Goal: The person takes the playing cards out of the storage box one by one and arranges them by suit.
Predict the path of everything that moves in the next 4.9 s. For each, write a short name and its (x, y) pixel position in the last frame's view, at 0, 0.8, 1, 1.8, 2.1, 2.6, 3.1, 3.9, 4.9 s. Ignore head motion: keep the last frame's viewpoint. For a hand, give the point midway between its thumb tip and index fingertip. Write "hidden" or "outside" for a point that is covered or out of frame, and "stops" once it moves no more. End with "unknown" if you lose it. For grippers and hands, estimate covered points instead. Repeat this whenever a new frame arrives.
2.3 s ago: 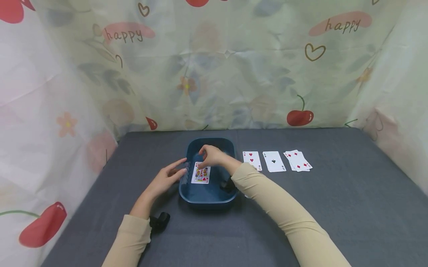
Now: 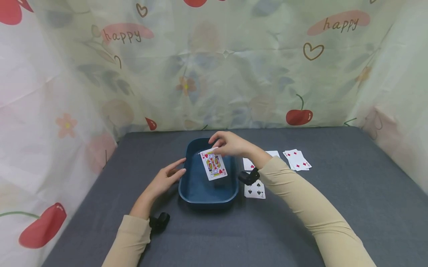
king of hearts playing card: (213, 164) (239, 157) (247, 154) (251, 157) (251, 158) stops
left hand: (187, 163) (187, 163) (187, 163) (187, 163) (187, 163) (186, 163) (187, 163) (187, 164) (196, 148)
right hand: (211, 147) (240, 141) (247, 139) (252, 145) (252, 147) (252, 148) (250, 149) (259, 142) (267, 141)

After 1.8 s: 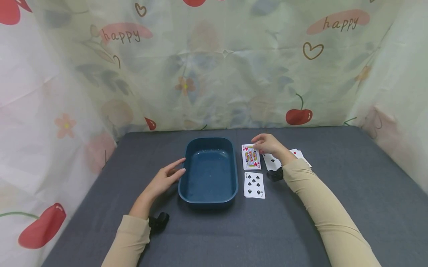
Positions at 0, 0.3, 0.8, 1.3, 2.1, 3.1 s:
left hand: (186, 163) (186, 163) (186, 163) (187, 163) (187, 164) (196, 148)
right hand: (251, 144) (251, 146) (252, 148) (250, 148) (259, 142) (267, 141)

